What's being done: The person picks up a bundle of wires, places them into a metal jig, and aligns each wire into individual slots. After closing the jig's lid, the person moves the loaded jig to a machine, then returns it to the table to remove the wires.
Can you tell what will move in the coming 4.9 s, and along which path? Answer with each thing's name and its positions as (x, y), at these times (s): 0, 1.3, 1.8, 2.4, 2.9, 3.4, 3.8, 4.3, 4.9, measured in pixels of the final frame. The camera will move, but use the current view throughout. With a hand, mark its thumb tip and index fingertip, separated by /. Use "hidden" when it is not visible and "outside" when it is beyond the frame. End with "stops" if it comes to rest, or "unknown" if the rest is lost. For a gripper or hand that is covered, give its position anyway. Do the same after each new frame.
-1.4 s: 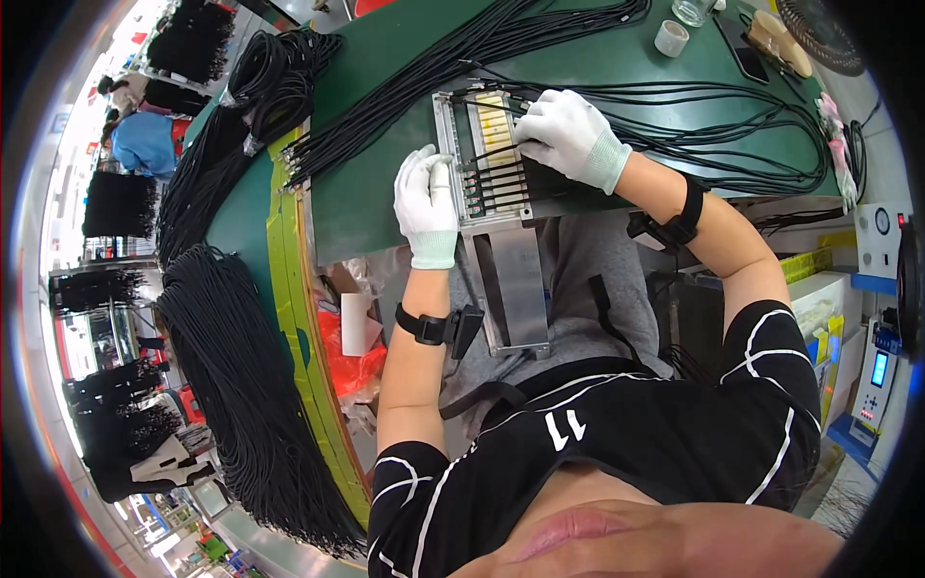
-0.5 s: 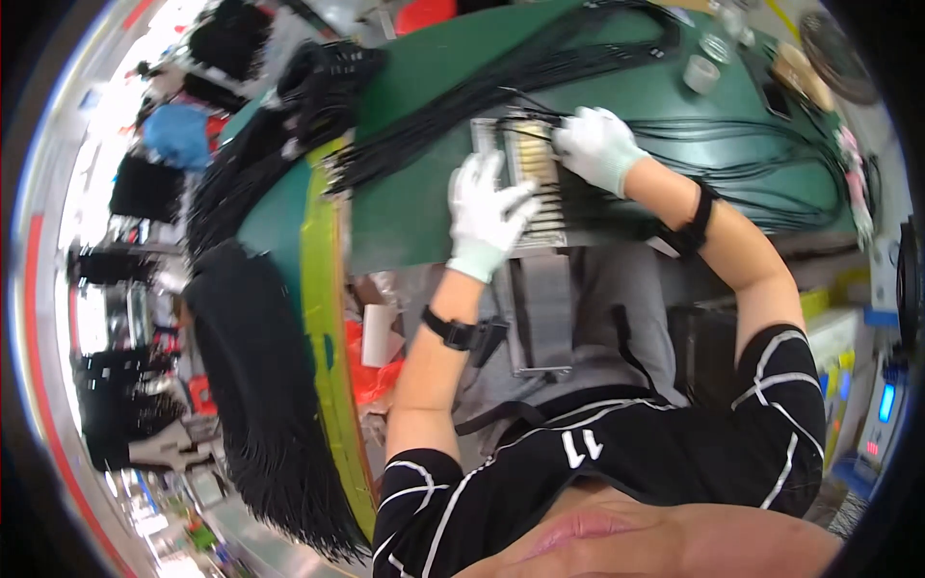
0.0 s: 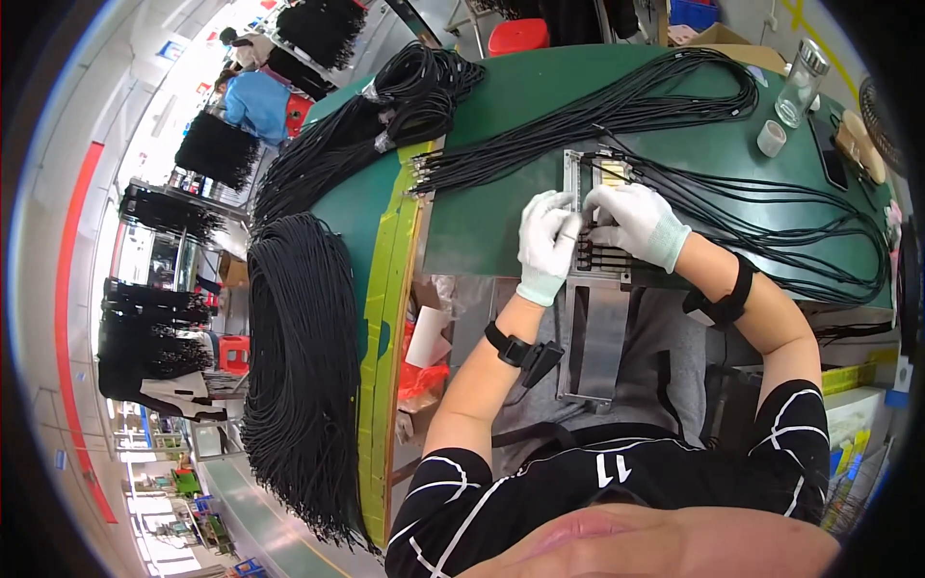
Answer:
left hand: (576, 219)/(570, 209) (556, 207)/(557, 201) (557, 205)/(559, 193) (598, 228)/(597, 205) (559, 204)/(550, 200) (557, 205)/(558, 210) (551, 201)/(551, 199) (549, 201)/(552, 194) (601, 227)/(598, 194)
right hand: (593, 228)/(594, 214) (636, 210)/(636, 206) (630, 222)/(632, 217) (623, 181)/(624, 172) (618, 206)/(618, 193) (590, 220)/(593, 204) (627, 201)/(628, 196) (635, 198)/(639, 193) (626, 204)/(629, 199)

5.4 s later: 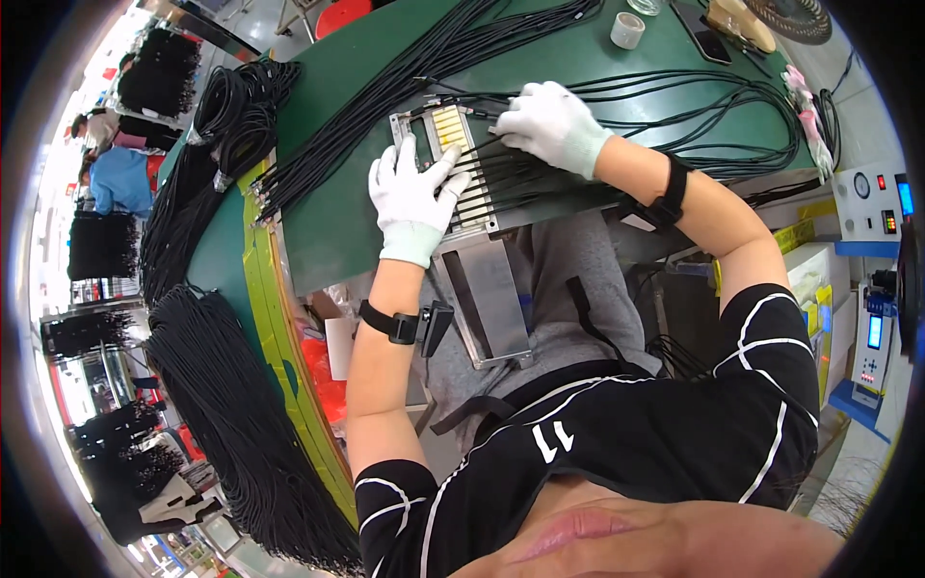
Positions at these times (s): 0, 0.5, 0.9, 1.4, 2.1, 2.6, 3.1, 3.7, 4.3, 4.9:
bundle of looped black wires: (662, 126) (672, 124) (658, 123) (661, 125) (659, 125) (670, 130) (694, 200) (694, 200) (664, 127) (662, 130)
left hand: (464, 179)/(455, 150) (458, 173)/(452, 152) (399, 154)/(400, 144) (405, 165)/(402, 157) (394, 160)/(396, 157) (457, 168)/(450, 146) (449, 135)/(443, 118) (442, 154)/(437, 139) (464, 189)/(464, 171) (439, 151)/(428, 156)
right hand: (509, 142)/(512, 134) (489, 129)/(493, 119) (413, 164)/(407, 145) (448, 160)/(450, 146) (485, 131)/(486, 128) (483, 135)/(479, 120) (698, 557)/(614, 574) (625, 457)/(590, 437) (481, 108)/(485, 101) (464, 157)/(460, 143)

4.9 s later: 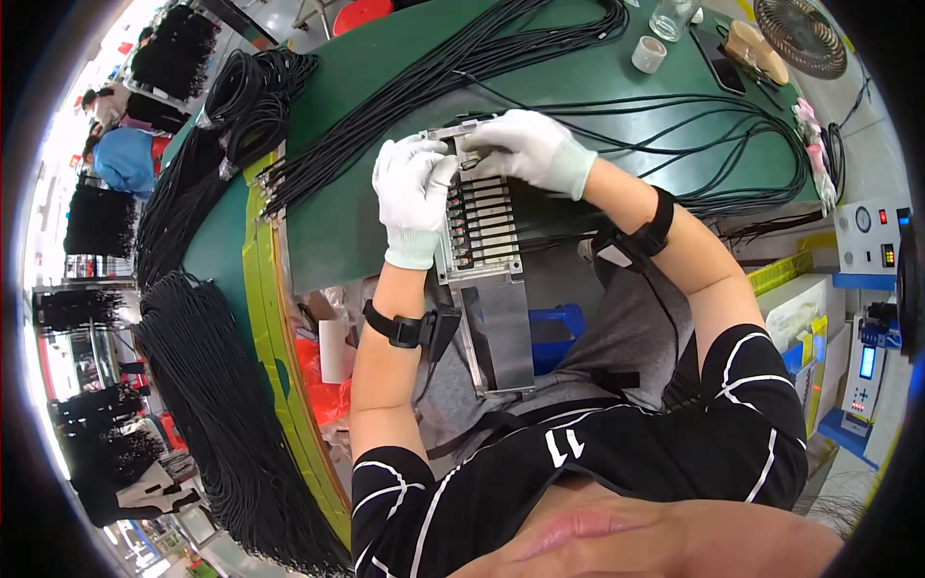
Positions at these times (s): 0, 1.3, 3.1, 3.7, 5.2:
bundle of looped black wires: (676, 156) (675, 160) (674, 157) (676, 156) (650, 155)
left hand: (455, 160)/(442, 163) (483, 193)/(480, 166) (418, 162)/(420, 158) (478, 185)/(474, 162) (454, 169)/(454, 170)
right hand: (478, 167)/(475, 153) (505, 152)/(509, 145) (504, 145)/(507, 139) (494, 142)/(501, 133) (482, 170)/(476, 153)

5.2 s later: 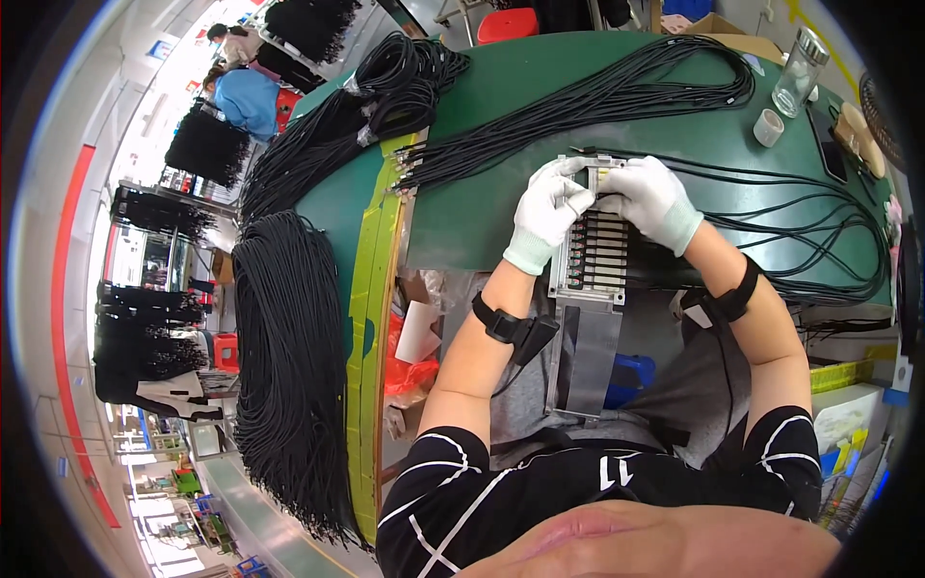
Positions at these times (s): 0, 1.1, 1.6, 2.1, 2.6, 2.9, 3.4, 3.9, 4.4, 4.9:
bundle of looped black wires: (754, 228) (773, 237) stops
left hand: (585, 196)/(583, 197) (558, 178)/(560, 170) (601, 212)/(600, 188) (578, 182)/(570, 182) (554, 173)/(541, 171) (552, 170)/(547, 167) (550, 171)/(551, 165) (599, 205)/(597, 177) (581, 181)/(580, 166) (562, 171)/(561, 168)
right hand: (608, 205)/(607, 188) (621, 180)/(621, 173) (640, 157)/(646, 150) (609, 187)/(614, 172) (618, 184)/(620, 175) (636, 172)/(639, 169) (639, 169)/(641, 170) (635, 161)/(640, 159) (631, 163)/(636, 153) (616, 175)/(616, 162)

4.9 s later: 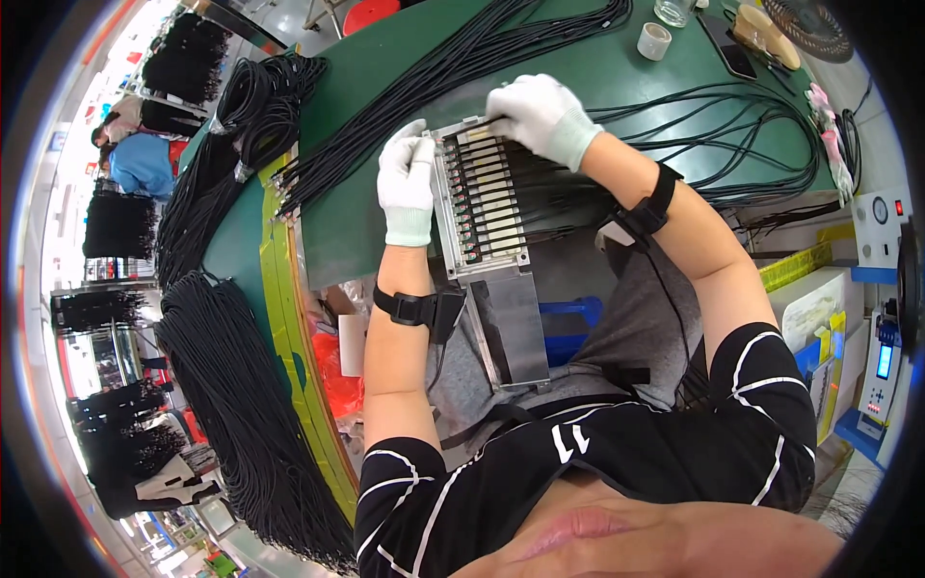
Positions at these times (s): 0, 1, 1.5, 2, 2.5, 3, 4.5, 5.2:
metal jig with hinged lid: (481, 201) (481, 201) (481, 201) (484, 202) (469, 185) (466, 207) (466, 207) (480, 151)
metal jig with hinged lid: hidden hidden hidden hidden hidden hidden (620, 233) (525, 222)
bundle of looped black wires: hidden hidden hidden hidden hidden hidden (663, 332) (608, 305)
left hand: (434, 145)/(433, 143) (426, 146)/(428, 134) (426, 228)/(424, 204) (503, 205)/(495, 171) (394, 244)/(401, 221) (531, 294)/(543, 297) (581, 309)/(599, 245) (503, 260)/(508, 235)
right hand: (490, 132)/(488, 119) (502, 132)/(490, 128) (536, 304)/(497, 307) (535, 355)/(500, 360) (495, 152)/(480, 111) (805, 322)/(809, 312) (705, 174)/(690, 158) (458, 132)/(467, 106)

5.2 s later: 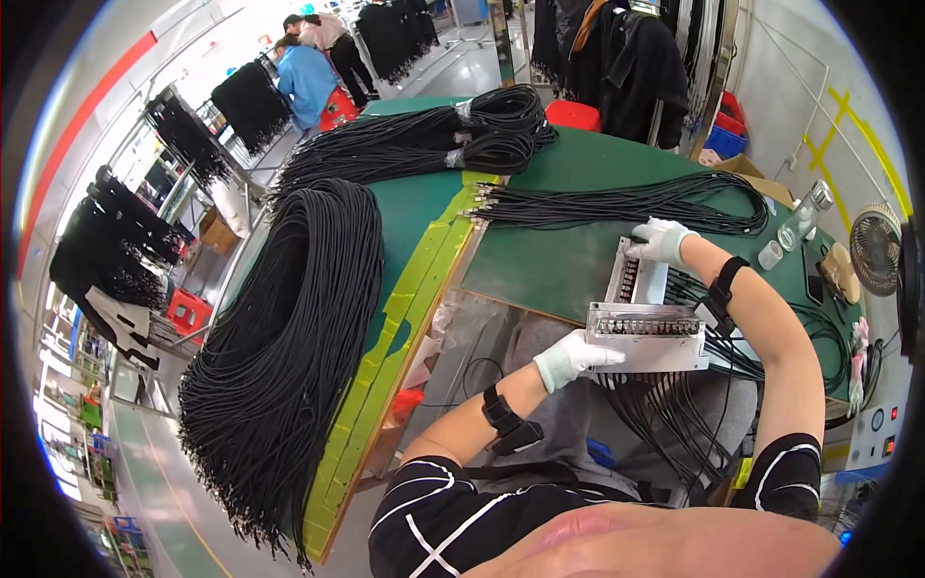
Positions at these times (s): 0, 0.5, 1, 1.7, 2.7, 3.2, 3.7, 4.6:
metal jig with hinged lid: (639, 275) (683, 300) (754, 465) outside outside outside hidden hidden
metal jig with hinged lid: (646, 338) (653, 354) (658, 276) (639, 266) (636, 262) (635, 260) (650, 283) (671, 302)
bundle of looped black wires: (759, 329) (786, 348) (817, 521) outside outside outside hidden hidden
bundle of looped black wires: (672, 422) (677, 438) (675, 405) (661, 416) (652, 411) (654, 412) (663, 412) (684, 399)
left hand: (619, 356)/(626, 342) (618, 368)/(627, 353) (626, 270)/(634, 269) (611, 251)/(615, 246) (609, 247)/(613, 247) (609, 248)/(614, 246) (615, 277)/(613, 262) (629, 330)/(606, 275)
right hand: (627, 253)/(636, 240) (704, 275)/(712, 260) unknown

